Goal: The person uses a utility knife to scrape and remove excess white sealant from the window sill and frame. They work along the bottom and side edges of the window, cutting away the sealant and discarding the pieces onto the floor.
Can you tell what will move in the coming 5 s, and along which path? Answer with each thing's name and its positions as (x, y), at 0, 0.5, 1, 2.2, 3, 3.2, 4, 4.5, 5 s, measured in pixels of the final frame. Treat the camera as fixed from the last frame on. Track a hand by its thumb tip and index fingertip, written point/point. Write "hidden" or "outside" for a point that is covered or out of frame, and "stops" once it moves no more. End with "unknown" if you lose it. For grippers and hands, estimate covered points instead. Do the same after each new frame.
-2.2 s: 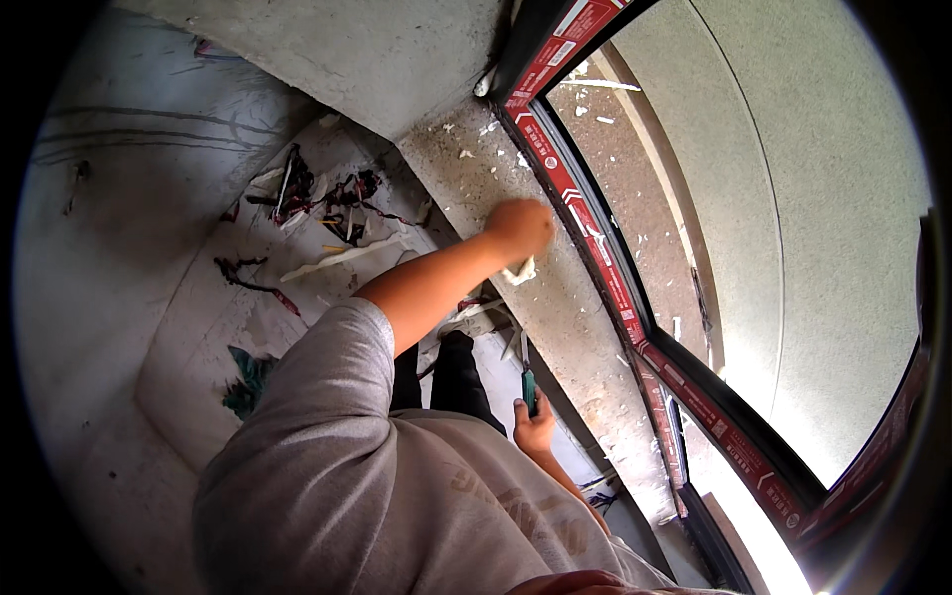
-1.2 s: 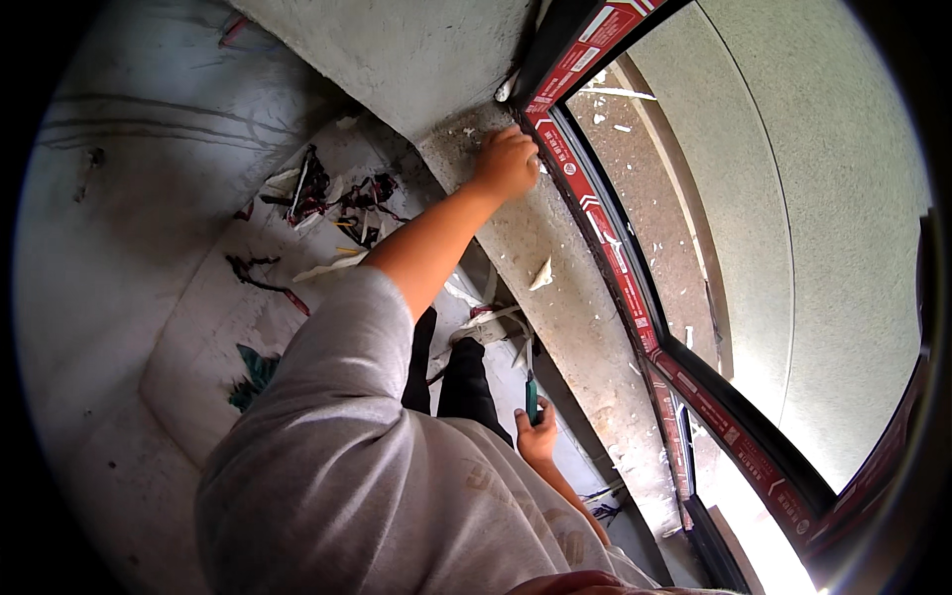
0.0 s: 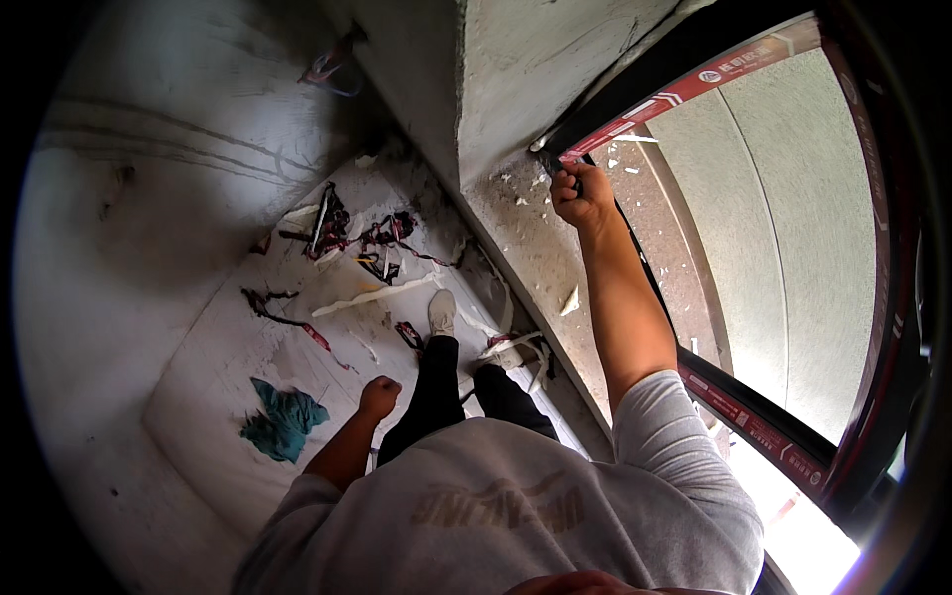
green-handled utility knife: (559, 171) (571, 231) (497, 170) (512, 169) (552, 194) (534, 271) (738, 47) (568, 152) (587, 135)
small white sealant lump: (537, 144) (537, 144) (537, 144) (537, 144) (545, 182) hidden hidden hidden hidden
left hand: (399, 386)/(394, 388) (392, 383)/(390, 386) (366, 395)/(365, 397) (347, 377)/(346, 381) (340, 371)/(339, 376) (339, 366)/(339, 372) (370, 329)/(369, 332) (352, 407)/(351, 410) (355, 391)/(354, 393)
right hand: (567, 165)/(570, 170) (573, 215)/(570, 215) (509, 164)/(497, 166) (521, 157)/(514, 153) (554, 220)/(547, 207) (539, 290)/(537, 280) (720, 67)/(717, 62) (559, 171)/(569, 173) (574, 157)/(577, 144)

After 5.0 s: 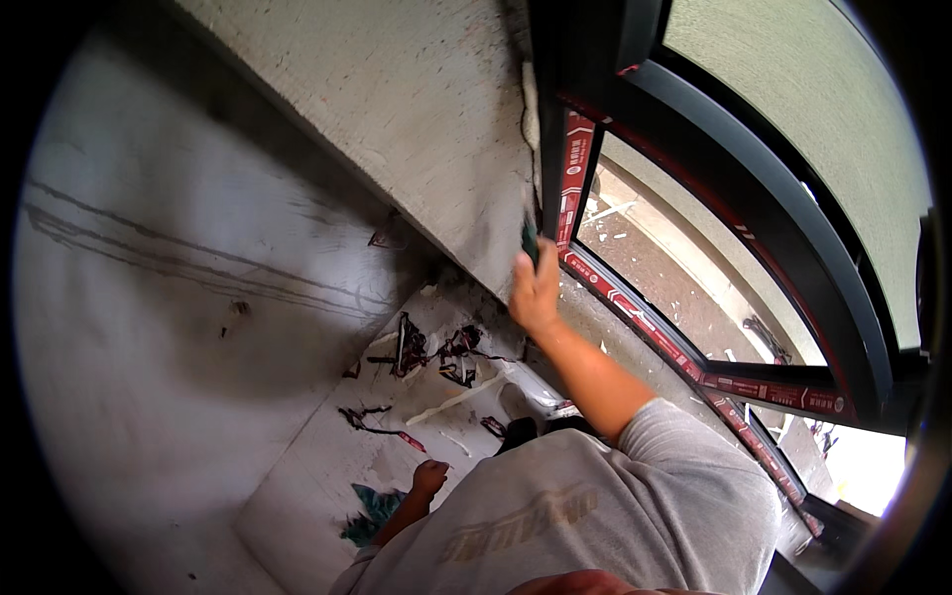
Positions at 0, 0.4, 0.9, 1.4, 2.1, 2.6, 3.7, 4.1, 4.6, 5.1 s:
green-handled utility knife: (530, 238) (513, 157) (524, 237) (528, 338) (589, 210) (552, 385) (634, 424) stops
long white sealant strip: (531, 123) (531, 123) (531, 123) (531, 123) (531, 123) (502, 387) hidden hidden hidden hidden
left hand: (446, 464)/(445, 468) (435, 446)/(435, 449) (415, 460)/(414, 464) (424, 438)/(423, 441) (453, 427)/(450, 431) (503, 441)/(494, 443) (577, 99)/(592, 111) (576, 100)/(592, 109) (584, 103)/(599, 110) (576, 92)/(595, 98)
right hand: (522, 254)/(530, 244) (496, 182)/(512, 188) (520, 250)/(514, 265) (521, 353)/(528, 351) (571, 248)/(571, 244) (561, 397)/(568, 389) (628, 439)/(631, 445) stops

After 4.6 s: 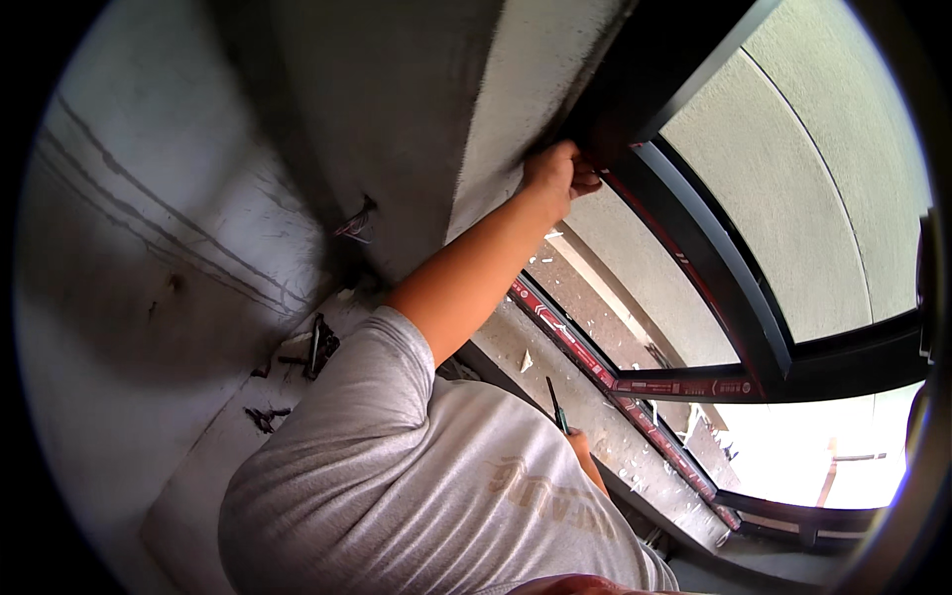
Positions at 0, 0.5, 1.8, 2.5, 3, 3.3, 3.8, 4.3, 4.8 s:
green-handled utility knife: (561, 418) (565, 421) (593, 486) (709, 350) (691, 498) (609, 514) (600, 524) (602, 514) (594, 511)
thin red and black tape strip: (678, 259) (678, 259) (678, 259) (645, 385) (716, 454) (642, 493) hidden hidden hidden
left hand: (576, 149)/(586, 157) (573, 139)/(585, 147) (579, 168)/(572, 166) (556, 470)/(552, 467) (599, 409)/(591, 411) (721, 388)/(716, 388) (737, 376)/(734, 377) stops
right hand: (556, 429)/(559, 437) (558, 432)/(560, 441) (580, 498)/(579, 500) (690, 352)/(679, 347) (672, 502)/(668, 504) (601, 521)/(597, 527) (587, 531)/(583, 534) (589, 520)/(585, 524) (581, 517)/(577, 521)

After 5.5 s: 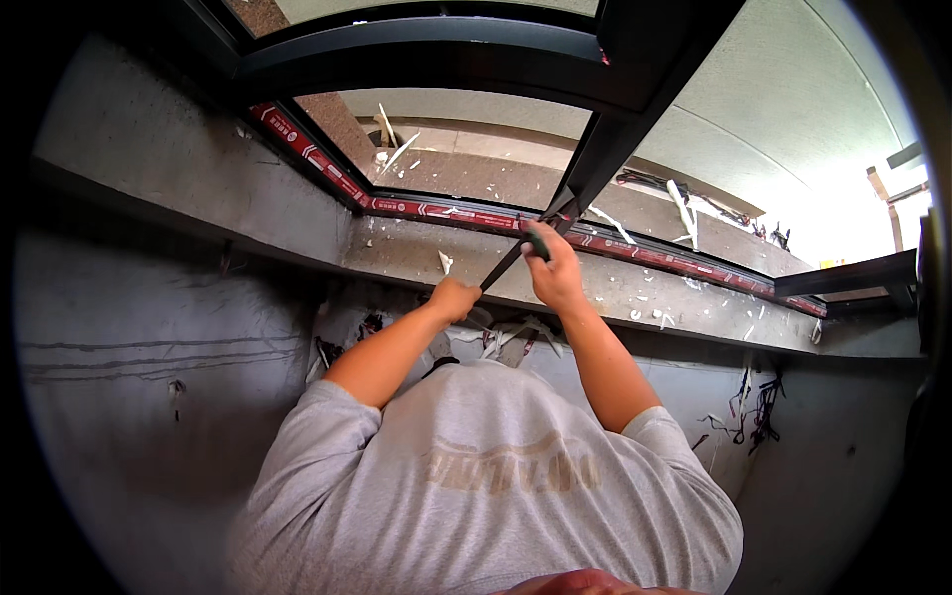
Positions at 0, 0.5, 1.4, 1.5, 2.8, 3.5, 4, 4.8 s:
green-handled utility knife: (537, 244) (575, 281) (609, 364) (606, 355) (533, 326) (593, 333) (624, 336) (612, 335)
short red protective tape strip: (509, 259) (535, 281) (582, 351) (581, 348) hidden hidden hidden hidden
red protective tape strip: (309, 152) (309, 152) (309, 152) (309, 152) (309, 152) (304, 100) (304, 101) (313, 95)
left hand: (477, 293)/(473, 303) (495, 272)/(488, 280) (531, 351)/(524, 348) (536, 341)/(531, 338) (294, 187)/(304, 191) (280, 96)/(287, 94) stops
right hand: (529, 249)/(534, 224) (560, 289)/(560, 290) (593, 375)/(588, 380) (591, 366)/(586, 369) (524, 342)/(529, 349) (593, 366)/(595, 374) (611, 350)/(612, 359) (582, 360)/(582, 369)

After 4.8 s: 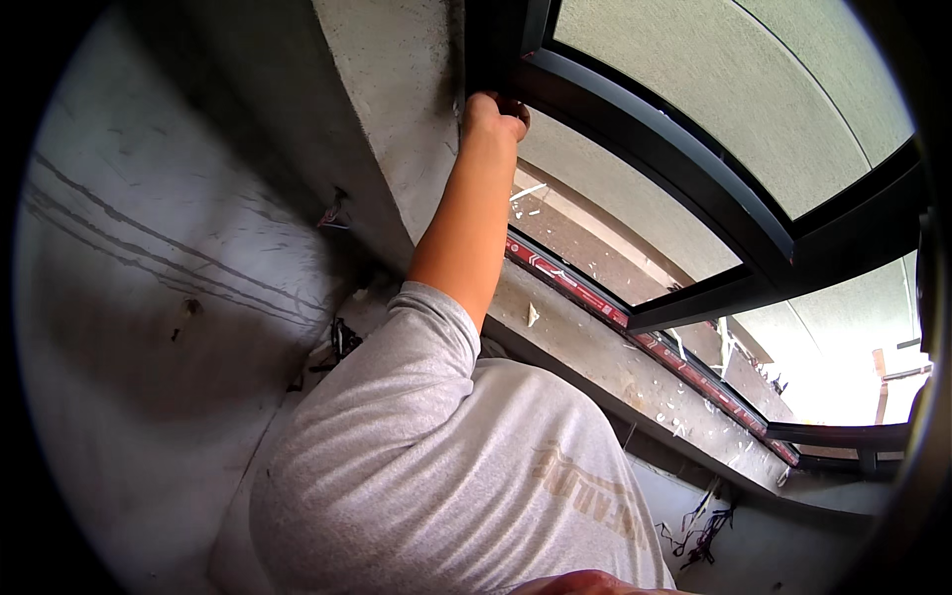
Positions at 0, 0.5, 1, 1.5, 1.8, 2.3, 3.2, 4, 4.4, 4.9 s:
green-handled utility knife: (637, 427) (632, 425) (638, 398) (611, 418) (616, 358) (618, 352) (557, 324) (473, 247) (463, 253) (508, 345)
red protective tape strip: (506, 107) (485, 188) (435, 316) (286, 341) (313, 273) stops
left hand: (495, 92)/(496, 88) (482, 233)/(478, 231) (387, 424)/(386, 417) (292, 352)/(282, 343) (371, 339)/(368, 327) (374, 379)/(370, 375) (382, 391)/(377, 392) (344, 419)/(345, 422) (349, 400)/(350, 402) (421, 332)/(413, 339)
right hand: (609, 440)/(605, 447) (615, 444)/(615, 450) (629, 410)/(630, 415) (604, 430)/(608, 437) (615, 366)/(608, 380) (618, 354)/(614, 371) (554, 333)/(542, 345) (469, 252)/(456, 266) (454, 260)/(442, 274) (502, 352)/(499, 368)

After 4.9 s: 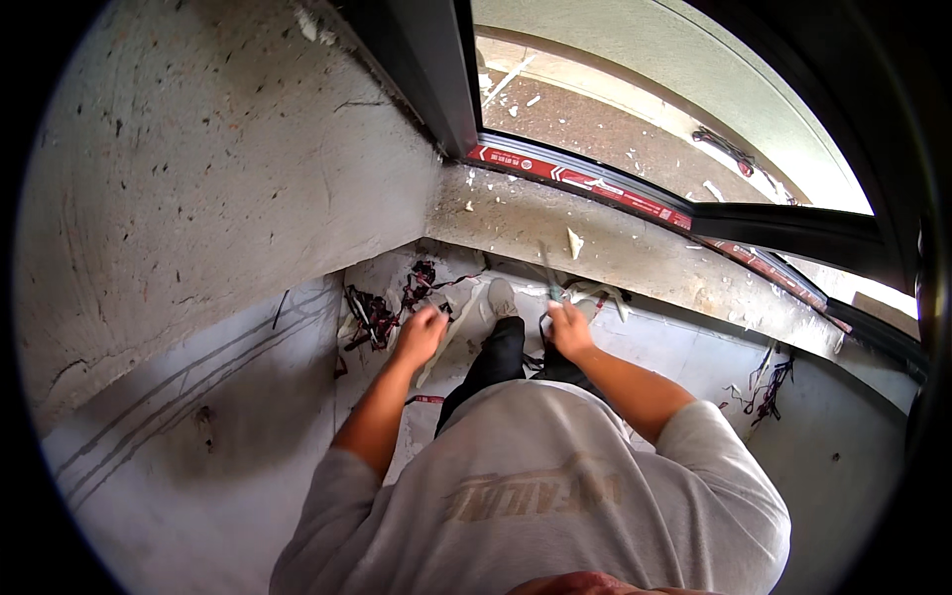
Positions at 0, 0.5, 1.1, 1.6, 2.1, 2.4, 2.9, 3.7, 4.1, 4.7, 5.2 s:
green-handled utility knife: (555, 290) (640, 367) (664, 361) (676, 360) (677, 367) (679, 365) (687, 368) (685, 364) (676, 357) (677, 359) (676, 375)
red printed protective tape strip: (586, 181) (586, 181) (586, 181) (586, 181) (586, 181) (586, 181) (590, 185) (582, 184) (633, 203) (621, 196) (642, 206)
left hand: (446, 316)/(440, 326) (586, 181)/(581, 205) (569, 173)/(571, 181) (566, 175)/(568, 181) (562, 172)/(556, 179) (561, 173)/(558, 181) (555, 173)/(551, 183) (554, 191)/(546, 194) (499, 292)/(495, 303) (578, 186)/(568, 180) (611, 215)/(605, 216)
right hand: (552, 304)/(552, 319) (634, 374)/(622, 385) (662, 367)/(649, 379) (674, 366)/(662, 377) (677, 370)/(666, 382) (678, 370)/(665, 380) (685, 371)/(674, 380) (683, 370)/(673, 381) (674, 361)/(665, 372) (676, 365)/(665, 377) (673, 381)/(664, 393)

